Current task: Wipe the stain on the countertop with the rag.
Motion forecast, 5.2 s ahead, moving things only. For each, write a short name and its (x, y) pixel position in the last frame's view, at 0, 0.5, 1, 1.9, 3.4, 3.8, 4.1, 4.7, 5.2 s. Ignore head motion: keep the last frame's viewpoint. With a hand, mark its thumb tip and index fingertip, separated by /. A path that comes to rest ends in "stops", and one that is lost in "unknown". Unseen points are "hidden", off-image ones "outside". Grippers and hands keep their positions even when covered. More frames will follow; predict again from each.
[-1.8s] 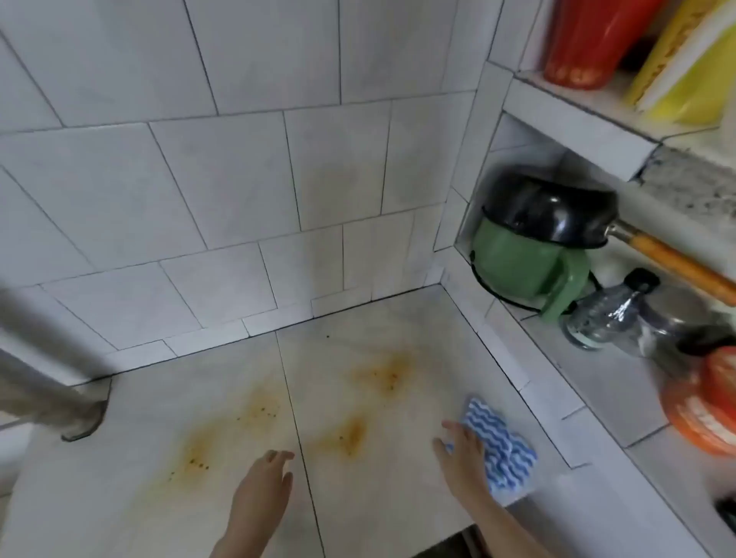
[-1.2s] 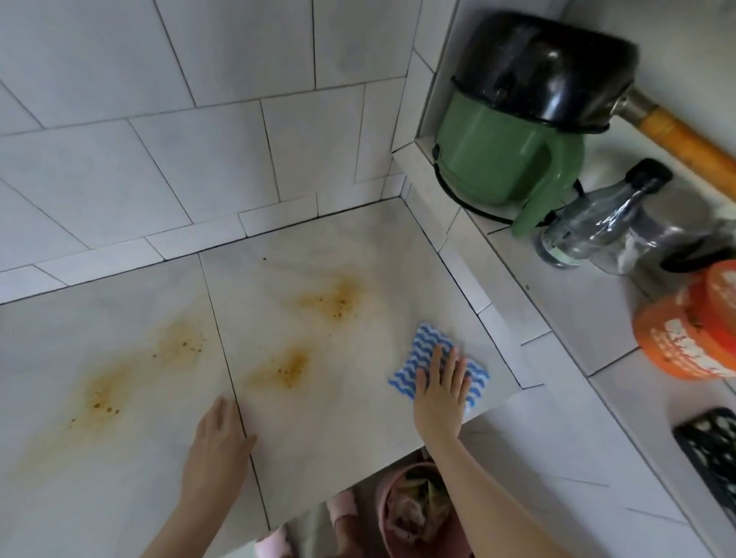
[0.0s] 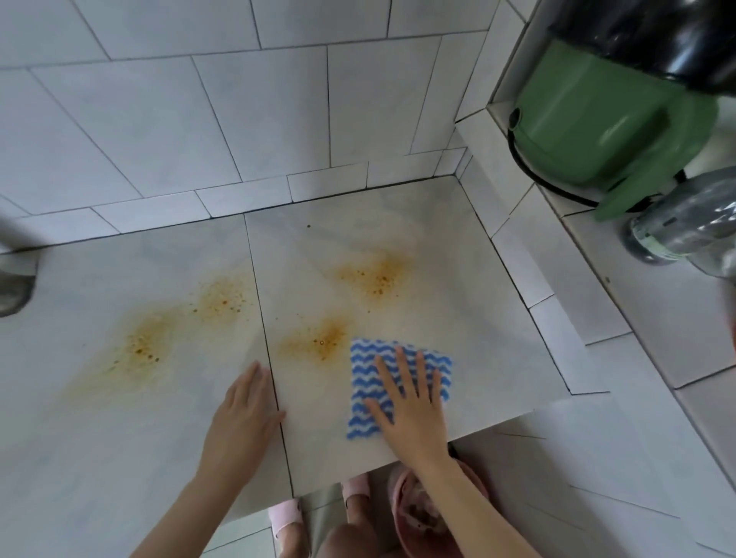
blue and white wavy-striped rag: (398, 389) (471, 323) (472, 323) (465, 287) (401, 342) (385, 353) (385, 375) (309, 354) (370, 340)
left hand: (275, 429)/(261, 383) (273, 397)/(263, 377) (268, 398)/(263, 375) (268, 391)/(265, 372) (266, 389)/(265, 373) (263, 403)/(264, 374) (261, 404)/(263, 374) (236, 415)/(238, 388) (213, 444)/(218, 411)
right hand: (370, 397)/(385, 357) (444, 310)/(460, 294) (439, 317)/(455, 300) (434, 283)/(450, 271) (374, 350)/(383, 316) (356, 351)/(370, 321) (358, 382)/(366, 343) (282, 349)/(298, 320) (343, 344)/(364, 308)

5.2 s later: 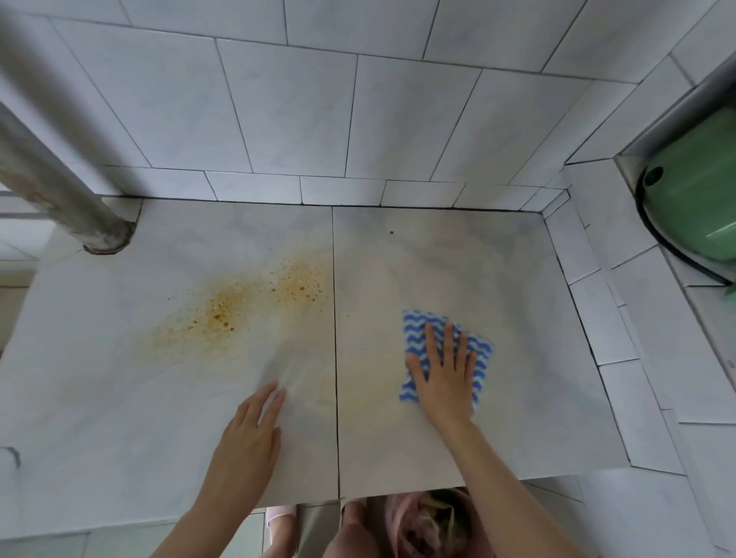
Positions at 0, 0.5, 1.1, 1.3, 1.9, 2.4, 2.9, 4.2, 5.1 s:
blue and white wavy-striped rag: (444, 360) (380, 430) (359, 447) (376, 440) (456, 335) (456, 323) (355, 303) (419, 282) (349, 246)
left hand: (275, 426)/(280, 393) (268, 440)/(280, 394) (266, 437)/(279, 394) (266, 439)/(280, 397) (297, 398)/(309, 371) (306, 389)/(317, 363) (297, 397)/(311, 367) (291, 395)/(306, 364) (290, 398)/(307, 363)
right hand: (414, 357)/(434, 326) (350, 433)/(361, 391) (329, 442)/(351, 403) (345, 440)/(362, 398) (428, 325)/(450, 302) (427, 315)/(442, 295) (322, 303)/(333, 269) (392, 284)/(401, 258) (325, 251)/(329, 220)

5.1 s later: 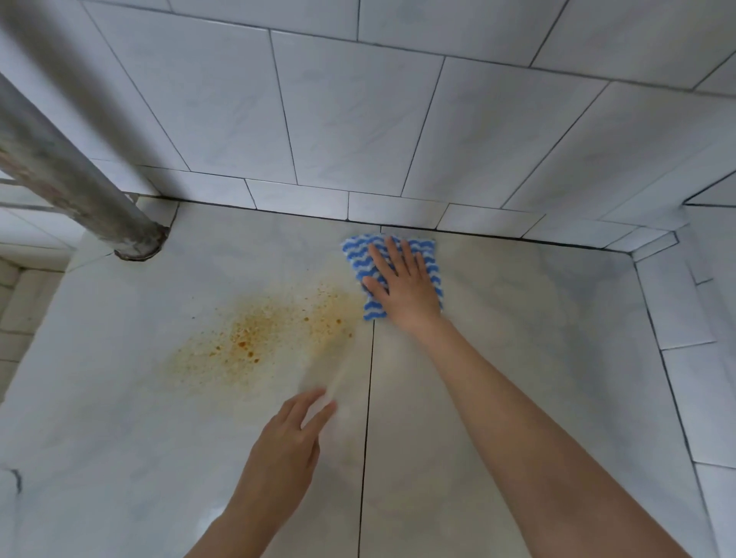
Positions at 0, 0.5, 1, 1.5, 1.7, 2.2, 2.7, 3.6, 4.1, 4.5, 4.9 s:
blue and white wavy-striped rag: (394, 275) (525, 273) (599, 291) (610, 351) (547, 375) (640, 418) (571, 468) (563, 544) outside (428, 512) (496, 475)
left hand: (311, 451)/(334, 412) (321, 448)/(336, 412) (369, 430)/(368, 404) (431, 430)/(426, 395) (427, 431)/(424, 396) (429, 433)/(423, 395) (412, 430)/(422, 396) (426, 455)/(421, 424) (400, 471)/(402, 436) (321, 472)/(335, 438) (296, 488)/(307, 445)
right hand: (367, 278)/(375, 243) (496, 270)/(510, 241) (568, 286)/(588, 262) (577, 340)/(602, 315) (518, 368)/(526, 339) (614, 408)/(634, 383) (538, 462)/(555, 420) (526, 532)/(550, 489) (598, 547)/(622, 523) (393, 502)/(422, 460) (463, 460)/(494, 426)

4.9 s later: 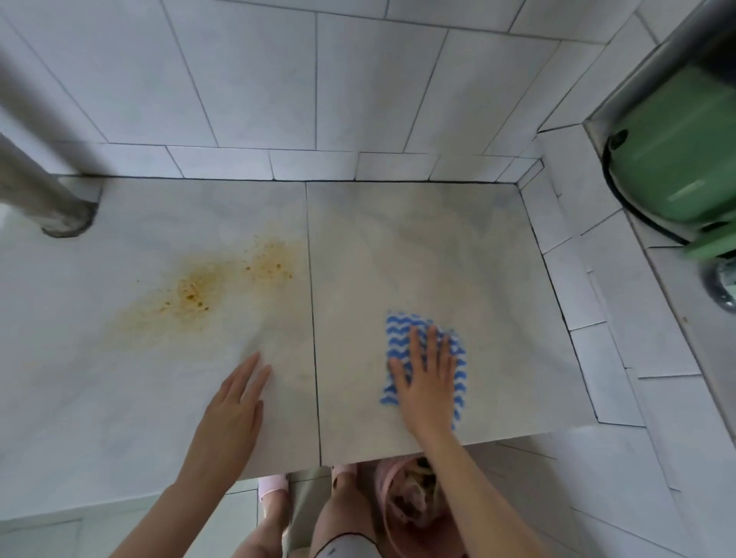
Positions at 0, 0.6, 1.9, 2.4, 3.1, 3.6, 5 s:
blue and white wavy-striped rag: (424, 365) (262, 393) (301, 365) (265, 295) (322, 261) (170, 325) (276, 219)
left hand: (259, 399)/(265, 369) (169, 405)/(182, 372) (100, 388)/(81, 356) (93, 386)/(80, 355) (83, 381)/(71, 353) (65, 364)/(48, 335) (64, 354)/(56, 329)
right hand: (397, 357)/(421, 331) (228, 395)/(250, 353) (268, 367)/(295, 331) (229, 288)/(257, 261) (293, 258)/(318, 231) (135, 338)/(144, 306) (250, 211)/(280, 192)

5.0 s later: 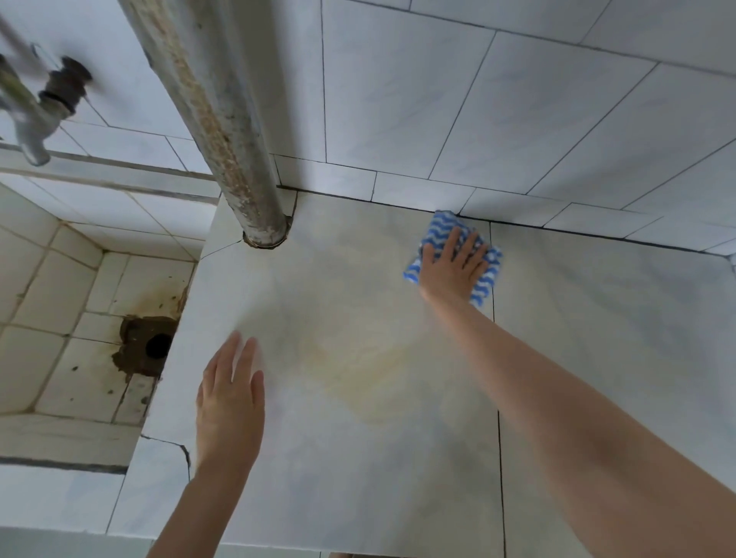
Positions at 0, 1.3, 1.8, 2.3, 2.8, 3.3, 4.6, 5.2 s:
blue and white wavy-striped rag: (453, 258) (395, 366) (413, 402) (342, 459) (417, 375) (372, 315) (232, 333) (410, 443)
left hand: (258, 374)/(249, 345) (243, 404)/(238, 369) (217, 440)/(210, 405) (209, 454)/(205, 418) (220, 438)/(217, 403) (222, 461)/(218, 411) (158, 453)/(176, 417) (165, 480)/(181, 440)
right hand: (430, 246)/(462, 229) (362, 361)/(376, 328) (382, 404)/(395, 366) (306, 458)/(323, 411) (384, 381)/(394, 355) (336, 303)/(364, 280) (188, 337)/(206, 294) (380, 431)/(414, 394)

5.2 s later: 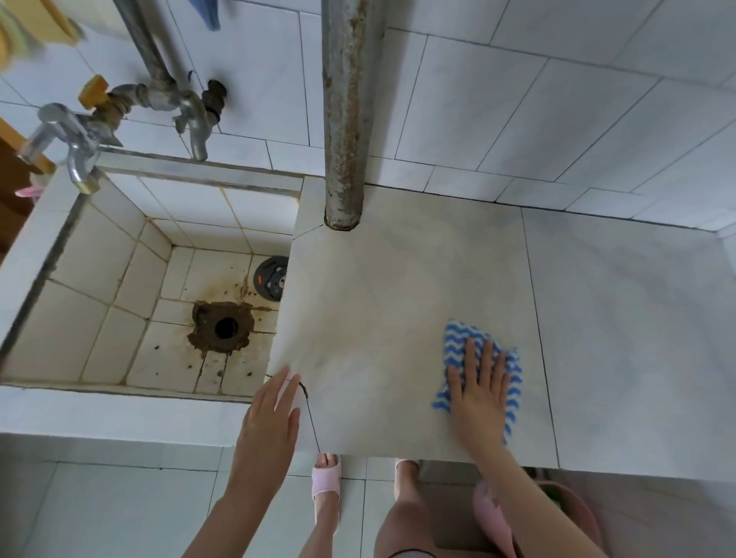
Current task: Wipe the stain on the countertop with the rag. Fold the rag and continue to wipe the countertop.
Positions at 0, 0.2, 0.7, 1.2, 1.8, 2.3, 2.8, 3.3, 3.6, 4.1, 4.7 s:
blue and white wavy-striped rag: (478, 376) (411, 392) (458, 400) (434, 427) (333, 352) (325, 260) (311, 309) (313, 409) (377, 381) (368, 335) (374, 338)
left hand: (297, 403)/(298, 378) (292, 416)/(293, 380) (295, 419)/(301, 386) (290, 416)/(297, 384) (216, 433)/(214, 398) (209, 428)/(205, 397) (215, 427)/(208, 399) (214, 431)/(209, 400) (234, 418)/(232, 385) (292, 393)/(298, 363) (355, 408)/(363, 382)
right hand: (454, 367)/(476, 340) (387, 382)/(402, 355) (433, 396)/(447, 366) (405, 433)/(427, 402) (304, 357)/(313, 323) (295, 265)/(303, 231) (275, 314)/(283, 282) (285, 434)/(283, 392) (349, 389)/(356, 353) (354, 346)/(364, 305) (407, 377)/(405, 369)

